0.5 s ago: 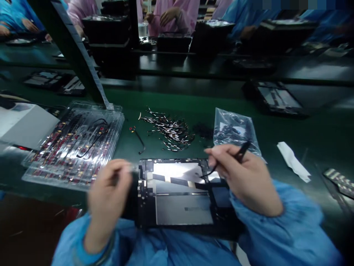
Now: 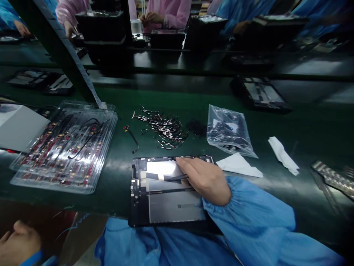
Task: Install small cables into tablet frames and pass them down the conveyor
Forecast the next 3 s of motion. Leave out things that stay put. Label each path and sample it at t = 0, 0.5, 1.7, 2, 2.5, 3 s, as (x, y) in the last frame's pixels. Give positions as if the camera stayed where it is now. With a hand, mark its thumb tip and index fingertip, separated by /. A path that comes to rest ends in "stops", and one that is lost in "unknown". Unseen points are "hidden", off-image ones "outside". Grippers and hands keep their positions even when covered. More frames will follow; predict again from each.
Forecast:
black tweezers: hidden hidden hidden hidden (232, 185) (258, 199)
open tablet frame: (173, 191) (173, 191) (173, 191) (173, 191) (177, 189) (127, 131)
black foam pad: hidden hidden (221, 222) (221, 222) (221, 222) (190, 198)
right hand: (183, 167)/(175, 160) (181, 167)/(175, 162) (201, 168)/(189, 163) (201, 168)/(189, 164) (223, 175)/(218, 169) (231, 190)/(215, 181)

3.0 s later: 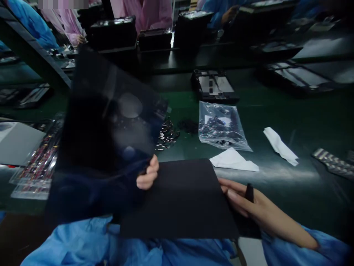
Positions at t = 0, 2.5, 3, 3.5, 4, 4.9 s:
black tweezers: (249, 195) (169, 73) (163, 96) (153, 82) (143, 88) (216, 133)
open tablet frame: (108, 140) (96, 81) stops
left hand: (149, 148)/(148, 167) (129, 155)/(129, 159) (137, 150)/(128, 139) (154, 151)/(147, 136) (165, 151)/(154, 132) (161, 129)/(145, 111)
right hand: (222, 188)/(208, 180) (155, 80)/(159, 81) (159, 101)/(163, 105) (144, 92)/(147, 92) (132, 94)/(135, 93) (210, 136)/(206, 131)

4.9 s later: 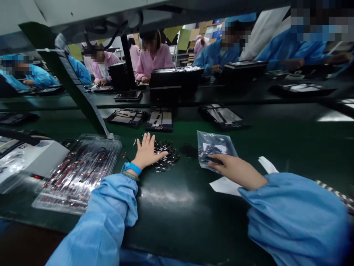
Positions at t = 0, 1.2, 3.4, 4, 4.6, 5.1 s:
pile of black and white backing strips: (164, 155) (165, 162) (160, 170) (155, 160) (217, 185) (218, 207)
clear plastic tray: hidden hidden hidden (281, 236) (229, 228) (241, 235)
left hand: (167, 153)/(154, 136) (171, 175)/(164, 153) (168, 175)/(162, 169) (159, 159)/(154, 157) (211, 187)/(204, 184) (176, 165)/(175, 156)
right hand: (209, 162)/(206, 158) (184, 162)/(177, 158) unknown

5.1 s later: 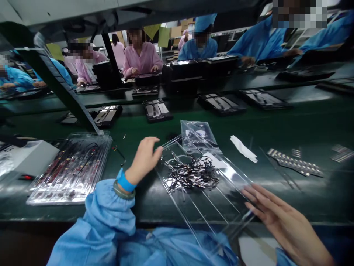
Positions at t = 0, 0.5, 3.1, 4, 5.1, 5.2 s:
black tweezers: hidden hidden hidden (204, 147) (248, 146) (246, 150)
thin black flex cable: (120, 154) (120, 154) (120, 154) (120, 154) (126, 148) (140, 139)
pile of black and white backing strips: (192, 174) (208, 171) (157, 103) (146, 105) stops
clear plastic tray: (206, 188) (221, 187) (158, 103) (146, 109) stops
open tablet frame: (157, 110) (157, 110) (116, 94) (169, 191) (174, 197) (174, 197)
left hand: (160, 149)/(159, 142) (154, 161)/(157, 161) (95, 100)/(97, 100) (142, 156)/(140, 166) (130, 147)/(130, 149) (144, 138)/(143, 142)
right hand: (254, 193)/(253, 185) (275, 201)/(274, 189) (176, 104)/(176, 106) (212, 149)/(209, 149) (231, 144)/(230, 146) (229, 148)/(226, 148)

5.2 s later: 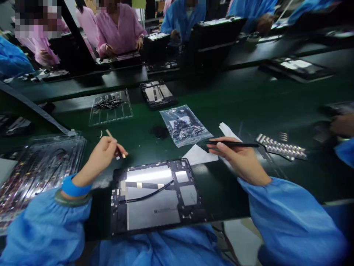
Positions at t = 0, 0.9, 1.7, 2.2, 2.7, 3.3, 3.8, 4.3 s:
black tweezers: (233, 144) (218, 148) (211, 142) (194, 144) (167, 150) (159, 150) (153, 155) (166, 143)
thin black flex cable: (113, 142) hidden (180, 127) (161, 142) (138, 153) (121, 159) (131, 163) hidden
left hand: (118, 140)/(117, 146) (183, 139)/(187, 134) (186, 141)/(184, 133) (163, 144)/(172, 149) (144, 156)/(154, 160) (132, 167)/(135, 164) (141, 173)/(143, 176) unknown
right hand: (216, 143)/(212, 141) (205, 148)/(202, 144) (200, 143)/(200, 140) (182, 146)/(183, 145) (162, 149)/(164, 151) (146, 156)/(153, 156) (144, 157)/(150, 158) (156, 145)/(161, 148)

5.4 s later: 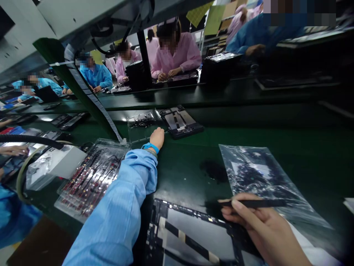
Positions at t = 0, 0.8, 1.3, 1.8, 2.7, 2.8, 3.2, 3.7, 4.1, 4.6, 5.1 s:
black tweezers: (256, 203) (268, 205) (277, 206) outside (233, 205) (232, 205) (236, 203) (231, 206) (244, 210) (180, 262) hidden
thin black flex cable: hidden hidden hidden hidden (182, 207) (179, 202) (176, 198) (159, 194) (166, 196) (183, 206) (176, 217)
pile of black and white backing strips: (143, 121) (120, 120) stops
clear plastic tray: (145, 126) (130, 119) stops
open tablet frame: (180, 121) (177, 120) (177, 120) (181, 147) outside stops
left hand: (166, 137)/(163, 132) (163, 117)/(158, 117) (170, 117)/(169, 119) unknown

